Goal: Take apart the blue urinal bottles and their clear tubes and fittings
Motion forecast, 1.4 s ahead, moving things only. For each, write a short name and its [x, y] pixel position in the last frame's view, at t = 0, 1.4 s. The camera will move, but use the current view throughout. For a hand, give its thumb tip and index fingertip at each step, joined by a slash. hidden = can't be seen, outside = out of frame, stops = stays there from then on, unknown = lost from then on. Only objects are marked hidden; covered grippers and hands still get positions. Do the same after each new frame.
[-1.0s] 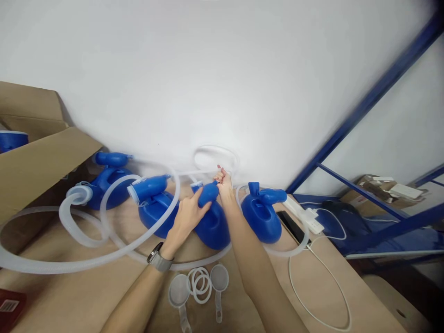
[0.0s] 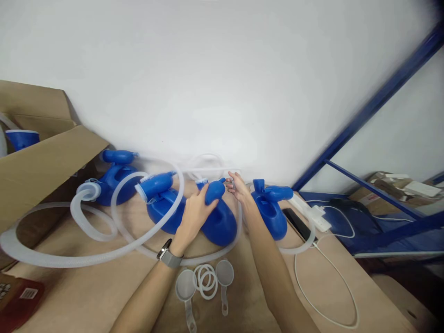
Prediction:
clear corrugated tube: [207, 159] [213, 172]
right hand: [227, 171]/[228, 173] [224, 214]/[226, 191]

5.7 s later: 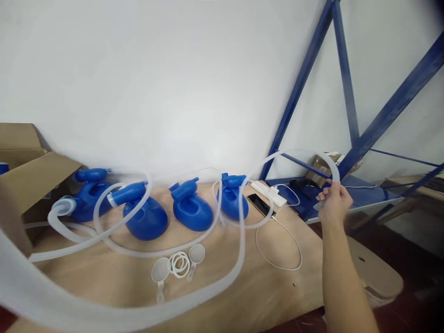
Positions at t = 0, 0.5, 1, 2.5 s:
clear corrugated tube: [237, 266] [257, 192] [252, 85] [256, 243]
right hand: [330, 177]/[324, 181] [289, 138]/[289, 138] unknown

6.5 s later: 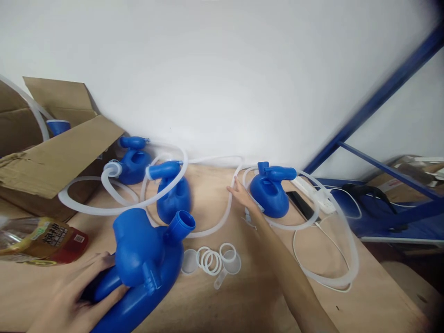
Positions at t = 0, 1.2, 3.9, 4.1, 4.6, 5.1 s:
blue urinal bottle: [139, 273] [215, 197] [210, 175] stops
clear cap with strap: [148, 173] [148, 173] [128, 179] [160, 222] [203, 268] [203, 268]
left hand: [119, 277]/[119, 258] [220, 187]/[219, 179] [143, 172]/[139, 168] [179, 210]/[176, 213] [158, 184]/[159, 188] [155, 164]/[151, 173]
right hand: [226, 186]/[234, 175] [243, 186]/[246, 176] [175, 160]/[178, 163] stops

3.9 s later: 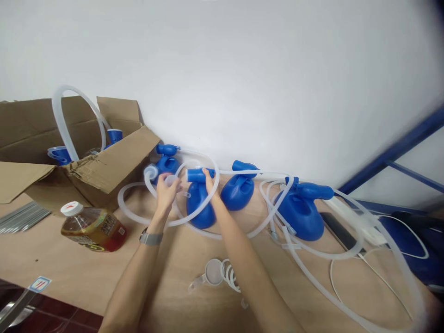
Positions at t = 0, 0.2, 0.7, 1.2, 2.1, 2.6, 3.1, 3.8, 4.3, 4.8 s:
clear corrugated tube: [212, 236] [212, 236] [212, 236] [212, 236] [212, 236] [212, 236] [216, 237] [223, 237] [226, 235] hidden
clear cap with strap: [171, 182] [204, 227] [247, 282] stops
white plastic ring: [187, 175] [187, 175] [187, 175] [186, 174] hidden hidden [204, 251] stops
left hand: [178, 176]/[173, 173] [212, 217]/[207, 219] [195, 189]/[193, 193] [191, 171]/[184, 178] [225, 232]/[229, 228] [219, 263]/[221, 264] [204, 173]/[198, 165] [205, 177]/[202, 169] [204, 176]/[200, 168] [206, 182]/[199, 169]

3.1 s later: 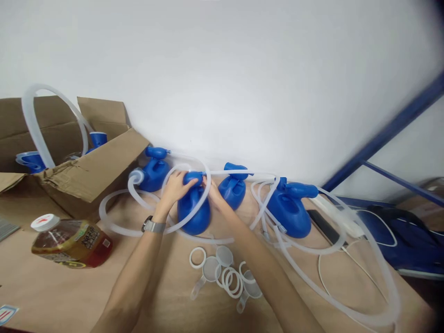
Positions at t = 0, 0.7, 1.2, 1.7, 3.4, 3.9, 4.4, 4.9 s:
blue urinal bottle: [194, 207] [194, 208] [196, 207] [196, 208] [199, 205] stops
left hand: [196, 177]/[190, 169] [197, 181]/[193, 172] [196, 180]/[192, 172] [198, 186]/[191, 173] [199, 185]/[191, 174] [201, 186]/[193, 172] [197, 187]/[194, 169] [191, 178]/[198, 170]

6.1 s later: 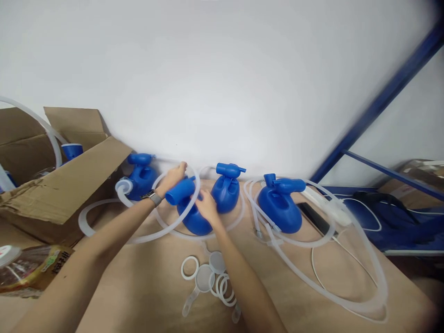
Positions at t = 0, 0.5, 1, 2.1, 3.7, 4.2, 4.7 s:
left hand: [190, 175]/[187, 170] [186, 164]/[183, 164] [187, 165]/[184, 166] [188, 174]/[183, 174] [180, 178]/[173, 185] unknown
right hand: [192, 195]/[192, 192] [182, 212]/[196, 180] [185, 200]/[201, 176] [188, 199]/[198, 176] [189, 207]/[192, 179] [188, 209]/[189, 182] [186, 210]/[188, 182]

